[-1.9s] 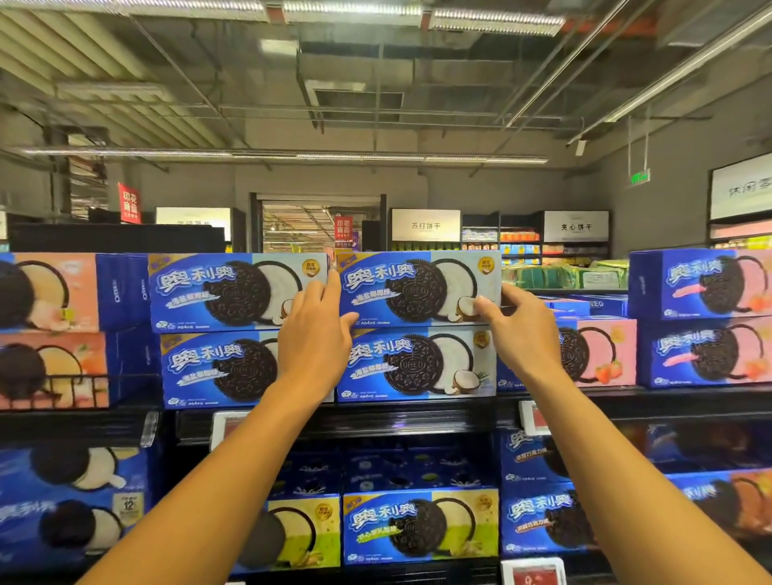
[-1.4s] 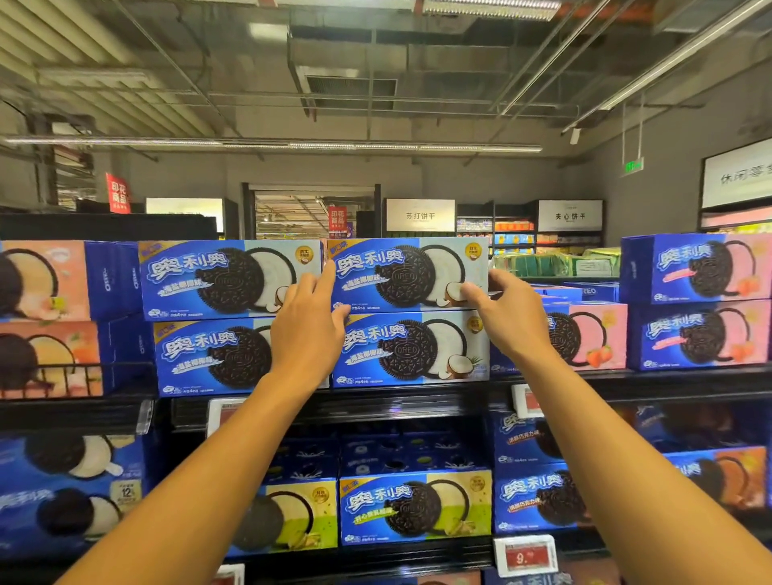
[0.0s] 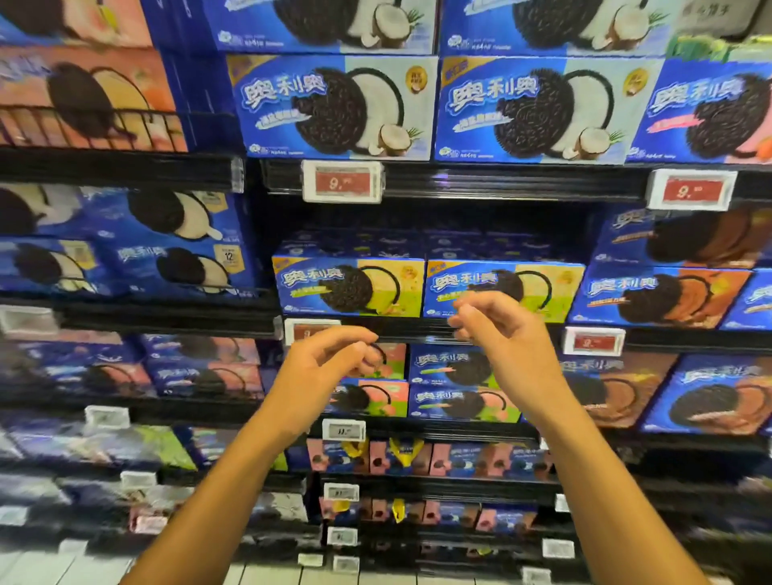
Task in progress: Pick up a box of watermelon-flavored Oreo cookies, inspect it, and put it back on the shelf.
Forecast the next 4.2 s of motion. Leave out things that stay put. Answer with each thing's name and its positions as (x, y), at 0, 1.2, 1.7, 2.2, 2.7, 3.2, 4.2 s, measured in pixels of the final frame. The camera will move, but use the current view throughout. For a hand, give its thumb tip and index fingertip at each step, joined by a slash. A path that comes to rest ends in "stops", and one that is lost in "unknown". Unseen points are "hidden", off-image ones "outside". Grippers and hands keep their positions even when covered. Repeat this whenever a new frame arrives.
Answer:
blue, pink and green Oreo box: (372, 359) (372, 359) (365, 354) (351, 362) (334, 404) (337, 439) (349, 397)
left hand: (355, 346)/(374, 342) (267, 406)/(267, 383) (294, 367)/(292, 352) (272, 369)/(275, 359) (236, 416)/(239, 396) (190, 463)/(205, 437) (162, 437)/(187, 390)
right hand: (460, 308)/(449, 310) (375, 411)/(391, 388) (380, 387)/(406, 363) (369, 379)/(394, 369) (352, 434)/(374, 426) (377, 470)/(401, 435) (422, 441)/(435, 396)

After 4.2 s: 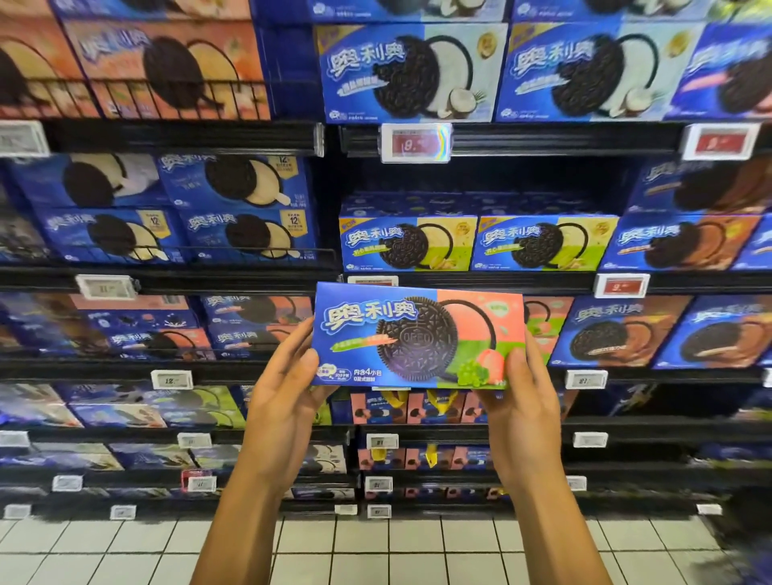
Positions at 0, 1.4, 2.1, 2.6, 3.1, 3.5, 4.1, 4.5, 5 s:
blue, pink and green Oreo box: (420, 337) (441, 338) (416, 328) (422, 332) (419, 328) (407, 321) (406, 336) (400, 340) (408, 340)
left hand: (310, 353)/(317, 319) (365, 346)/(366, 297) (328, 337)/(322, 301) (332, 339)/(327, 303) (334, 338)/(321, 305) (396, 338)/(408, 314) (304, 340)/(341, 318) (301, 349)/(332, 326) (306, 344)/(340, 324)
right hand: (512, 352)/(512, 322) (514, 362)/(501, 350) (522, 348)/(497, 330) (523, 350)/(494, 331) (520, 346)/(491, 326) (407, 351)/(427, 309) (516, 347)/(532, 317) (518, 348)/(502, 323) (523, 355)/(507, 329)

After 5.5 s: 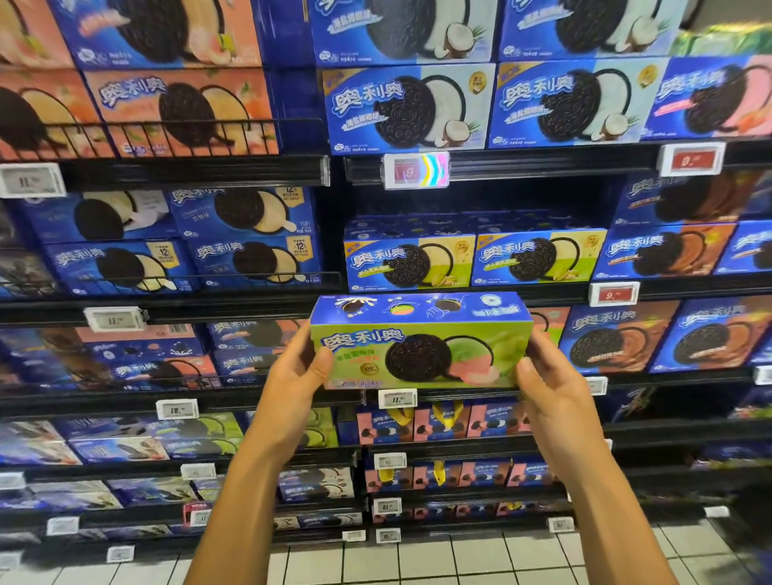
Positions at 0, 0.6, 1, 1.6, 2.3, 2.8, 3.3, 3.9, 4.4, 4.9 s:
blue, pink and green Oreo box: (422, 343) (430, 314) (440, 306) (453, 301) (416, 285) (397, 281) (404, 277) (437, 270) (439, 278) (423, 294)
left hand: (341, 345)/(335, 312) (347, 323)/(338, 275) (424, 323)/(415, 264) (442, 316)/(423, 247) (342, 296)/(345, 278) (368, 285)/(390, 283) (367, 302)/(389, 301) (335, 279)/(358, 290) (331, 277)/(346, 266) (321, 311)/(324, 277)
right hand: (518, 359)/(512, 321) (509, 342)/(503, 309) (468, 303)/(450, 311) (437, 292)/(424, 299) (506, 287)/(493, 264) (404, 303)/(422, 239) (412, 300)/(432, 237) (537, 229)/(509, 226) (533, 273)/(514, 253) (519, 312)/(504, 282)

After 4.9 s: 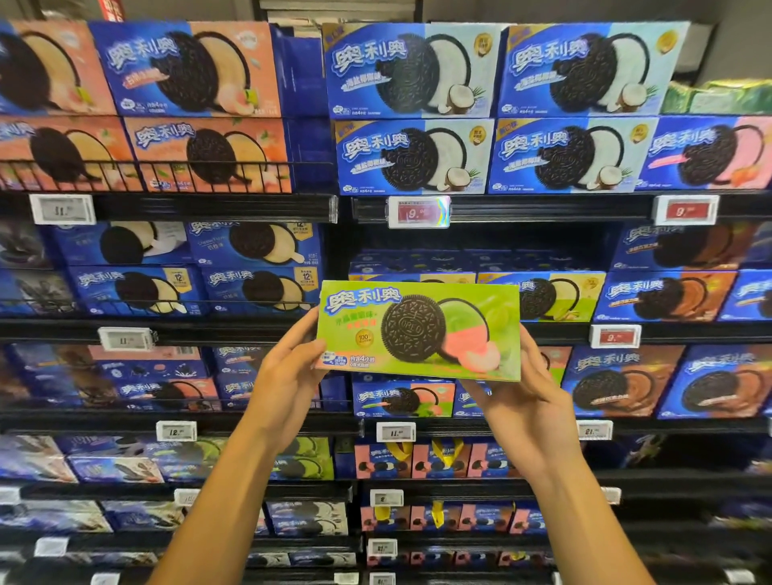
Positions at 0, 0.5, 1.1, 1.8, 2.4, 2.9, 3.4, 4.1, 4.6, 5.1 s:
blue, pink and green Oreo box: (420, 330) (417, 335) (402, 347) (368, 362) (396, 405) (391, 380) (399, 363) (401, 363) (406, 361) (410, 365)
left hand: (321, 343)/(325, 310) (360, 354)/(352, 317) (344, 351)/(373, 339) (288, 368)/(318, 353) (339, 408)/(340, 384) (343, 387)/(346, 367) (350, 364)/(347, 356) (355, 370)/(350, 357) (353, 365)/(354, 353) (305, 413)/(309, 402)
right hand: (512, 353)/(500, 322) (488, 354)/(460, 337) (366, 408)/(384, 348) (450, 385)/(457, 347) (460, 432)/(466, 407) (443, 399)/(446, 387) (448, 373)/(451, 369) (445, 383)/(457, 364) (445, 389)/(449, 368) (419, 397)/(415, 382)

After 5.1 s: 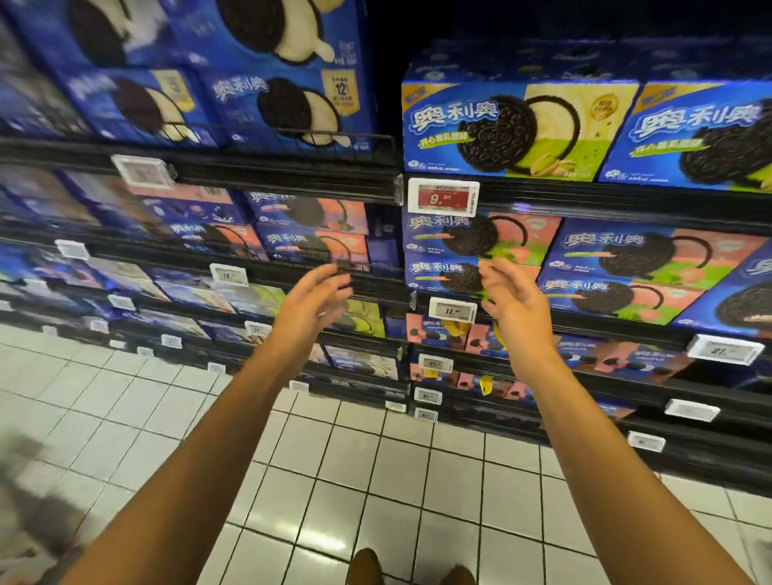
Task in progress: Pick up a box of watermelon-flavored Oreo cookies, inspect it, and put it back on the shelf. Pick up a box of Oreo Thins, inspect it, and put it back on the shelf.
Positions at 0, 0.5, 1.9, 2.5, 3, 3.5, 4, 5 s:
left hand: (335, 283)/(341, 270) (237, 376)/(243, 356) outside outside outside outside outside outside
right hand: (484, 280)/(484, 260) (398, 319)/(378, 317) (6, 105)/outside outside outside outside outside outside

